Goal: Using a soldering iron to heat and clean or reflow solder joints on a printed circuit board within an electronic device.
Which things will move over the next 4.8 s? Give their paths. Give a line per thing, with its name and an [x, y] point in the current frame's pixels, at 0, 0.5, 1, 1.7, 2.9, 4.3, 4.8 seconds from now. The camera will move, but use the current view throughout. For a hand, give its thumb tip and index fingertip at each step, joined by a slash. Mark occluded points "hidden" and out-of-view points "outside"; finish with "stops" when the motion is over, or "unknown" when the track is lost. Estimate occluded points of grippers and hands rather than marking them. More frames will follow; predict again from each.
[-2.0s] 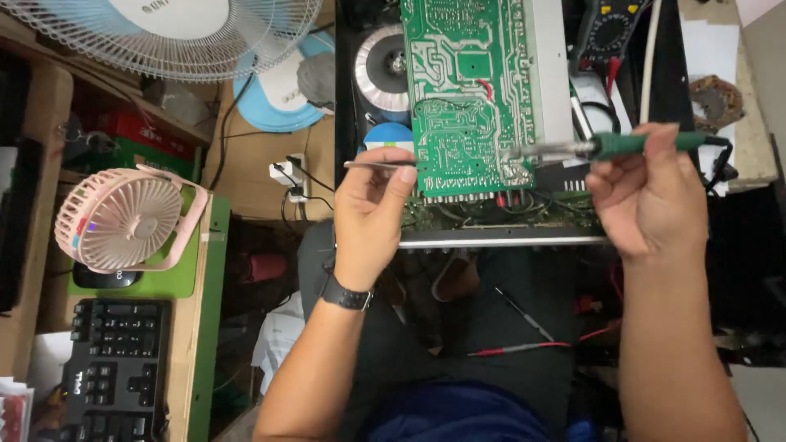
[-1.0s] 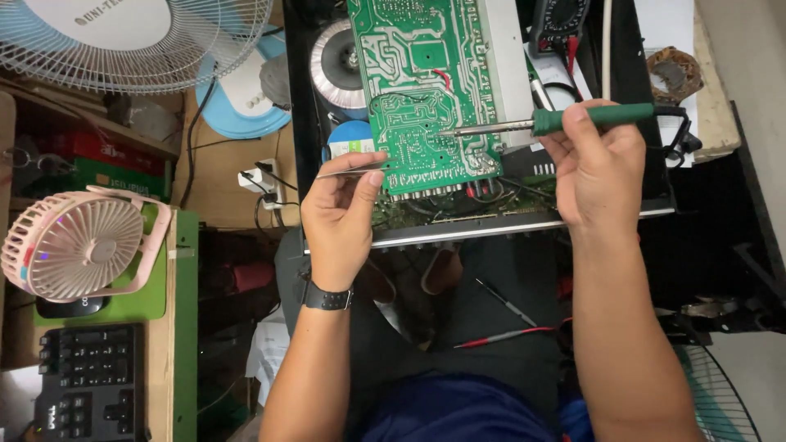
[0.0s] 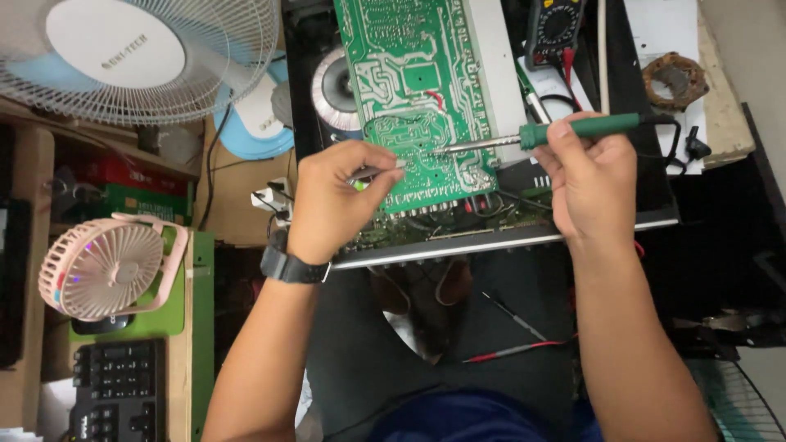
metal tweezers: [375, 173] [389, 165] [394, 163] [392, 159] [391, 160] [385, 154] [385, 155]
left hand: [400, 171]/[395, 169] [394, 167]/[396, 154] [399, 162]/[402, 156] [404, 158]/[402, 152] stops

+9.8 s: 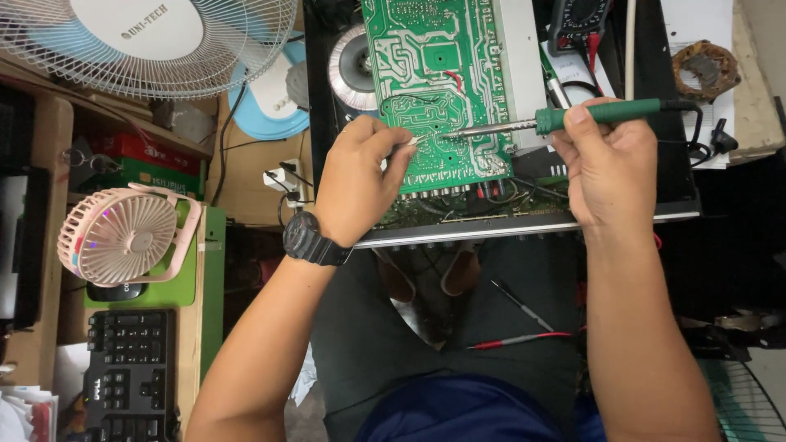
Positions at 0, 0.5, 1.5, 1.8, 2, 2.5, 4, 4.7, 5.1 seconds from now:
metal tweezers: [405, 145] [409, 146] [409, 134] [418, 137] stops

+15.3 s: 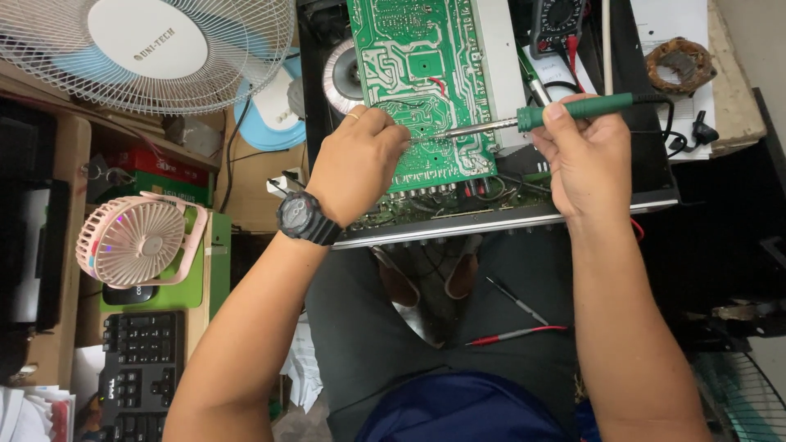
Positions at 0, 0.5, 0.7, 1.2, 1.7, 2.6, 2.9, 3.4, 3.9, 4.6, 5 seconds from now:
metal tweezers: [413, 140] [414, 139] [408, 136] [383, 127] [382, 102] [396, 124] stops
left hand: [404, 139]/[402, 141] [406, 139]/[403, 141] [403, 135]/[400, 134] [390, 131]/[389, 119] [389, 106]/[382, 96] [407, 129]/[405, 127] [408, 131]/[406, 126] [409, 132]/[406, 129] [410, 129]/[407, 129] stops

